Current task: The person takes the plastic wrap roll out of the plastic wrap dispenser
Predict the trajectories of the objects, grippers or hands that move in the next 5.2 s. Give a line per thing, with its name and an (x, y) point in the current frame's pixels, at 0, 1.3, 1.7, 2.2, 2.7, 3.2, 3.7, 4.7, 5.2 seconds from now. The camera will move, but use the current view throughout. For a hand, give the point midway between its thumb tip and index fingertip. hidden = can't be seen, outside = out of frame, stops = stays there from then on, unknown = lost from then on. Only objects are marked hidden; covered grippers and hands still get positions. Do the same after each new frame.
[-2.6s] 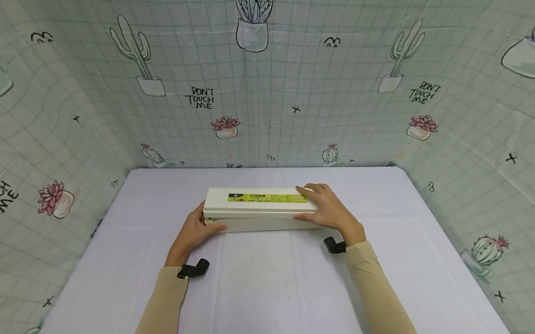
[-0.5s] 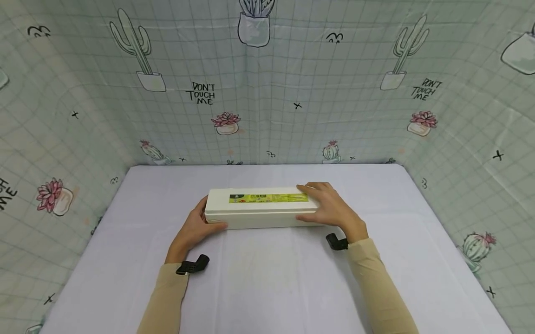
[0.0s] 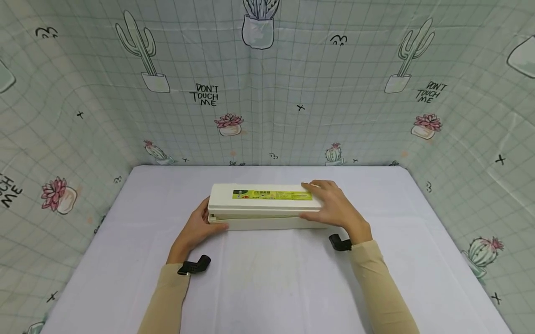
white dispenser lid with yellow-green label: (272, 196) (298, 178) (304, 179) (315, 174) (323, 170) (332, 169) (346, 169) (358, 170) (362, 172)
right hand: (303, 200) (334, 187) (340, 189) (350, 187) (358, 187) (365, 186) (379, 187) (389, 189) (393, 191)

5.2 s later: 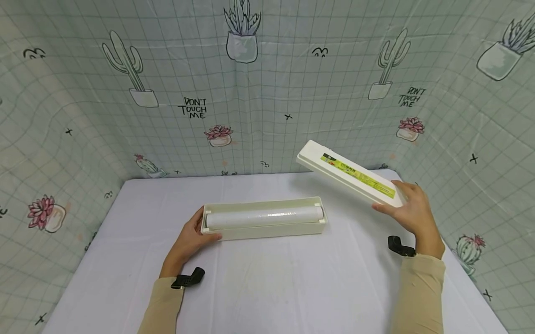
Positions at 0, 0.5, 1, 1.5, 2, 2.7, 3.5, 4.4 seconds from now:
white dispenser lid with yellow-green label: (351, 175) (353, 177) (357, 178) (364, 181) (368, 185) (376, 189) (380, 190) (383, 193)
right hand: (381, 193) (383, 193) (386, 195) (392, 198) (397, 201) (405, 206) (408, 209) (412, 212)

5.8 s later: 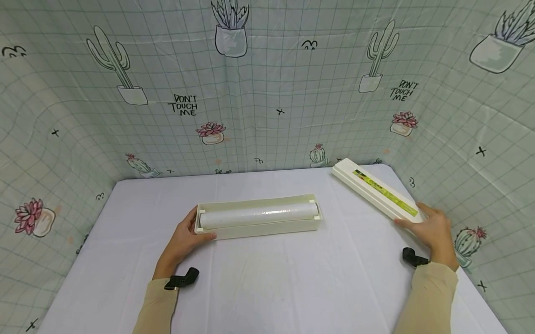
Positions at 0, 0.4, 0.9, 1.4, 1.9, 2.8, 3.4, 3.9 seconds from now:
white dispenser lid with yellow-green label: (378, 192) (379, 193) (378, 193) (379, 195) (380, 196) (380, 197) (381, 198) (383, 202)
right hand: (407, 209) (407, 210) (407, 210) (405, 211) (406, 211) (406, 212) (406, 212) (396, 200)

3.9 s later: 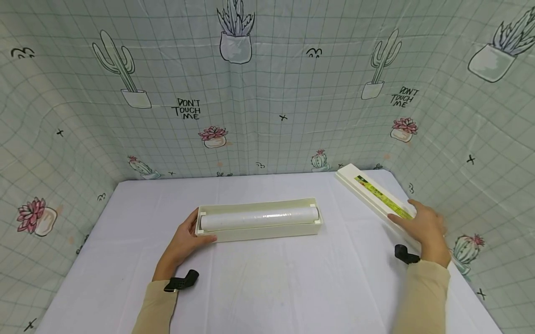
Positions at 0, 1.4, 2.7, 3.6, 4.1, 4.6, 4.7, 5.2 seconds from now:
right hand: (398, 205) (292, 208) stops

